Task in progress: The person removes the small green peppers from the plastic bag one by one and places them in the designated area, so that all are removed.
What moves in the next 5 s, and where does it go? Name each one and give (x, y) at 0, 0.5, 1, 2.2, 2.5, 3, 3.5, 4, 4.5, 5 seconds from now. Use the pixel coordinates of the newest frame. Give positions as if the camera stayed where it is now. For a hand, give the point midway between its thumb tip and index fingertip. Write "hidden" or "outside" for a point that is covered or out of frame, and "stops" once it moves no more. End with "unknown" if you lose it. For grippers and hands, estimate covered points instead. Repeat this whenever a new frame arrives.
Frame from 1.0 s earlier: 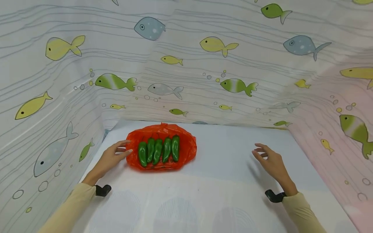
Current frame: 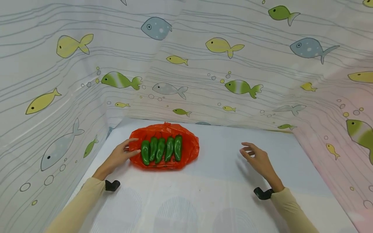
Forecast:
right hand: (238, 148) (230, 146) (219, 144) (184, 143) (177, 143) (173, 140) (172, 140) (170, 143) stops

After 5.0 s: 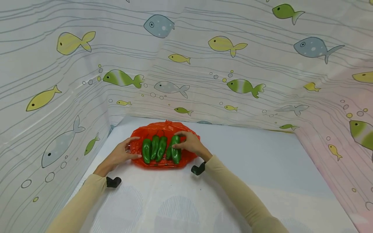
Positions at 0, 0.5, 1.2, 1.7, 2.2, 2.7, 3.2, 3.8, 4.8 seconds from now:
small green pepper: (175, 150) (177, 152) (182, 153) (189, 152) (198, 149) (205, 148) (211, 148) (217, 148) (219, 147)
right hand: (169, 141) (170, 144) (174, 145) (183, 143) (192, 140) (200, 139) (207, 138) (213, 140) (216, 139)

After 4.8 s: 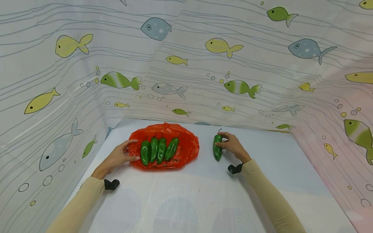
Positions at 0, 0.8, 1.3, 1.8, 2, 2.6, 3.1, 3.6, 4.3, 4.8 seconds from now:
right hand: (214, 139) (216, 136) (211, 134) (204, 135) (201, 136) (192, 138) (182, 143) (175, 143) (169, 142) (167, 142)

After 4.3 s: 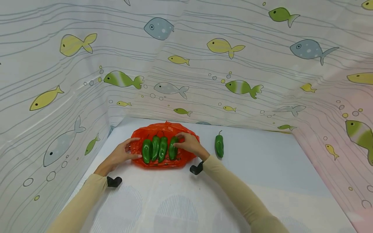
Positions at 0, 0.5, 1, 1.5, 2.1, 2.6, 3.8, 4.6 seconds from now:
small green pepper: (173, 148) (173, 148) (172, 149) (171, 150) (171, 150) (172, 150) (181, 152) (189, 149)
right hand: (170, 141) (169, 141) (168, 141) (167, 142) (165, 141) (167, 141) (174, 142) (184, 140)

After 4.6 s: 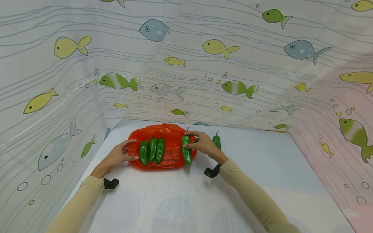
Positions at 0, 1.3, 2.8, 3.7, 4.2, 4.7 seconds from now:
small green pepper: (186, 150) (204, 150) (225, 148) stops
right hand: (181, 141) (199, 142) (222, 140) (224, 140) stops

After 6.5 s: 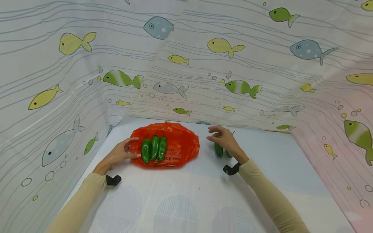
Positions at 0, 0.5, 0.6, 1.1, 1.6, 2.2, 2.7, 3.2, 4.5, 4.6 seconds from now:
right hand: (204, 134) (190, 136) (188, 137) (176, 140) (168, 139) (160, 141) stops

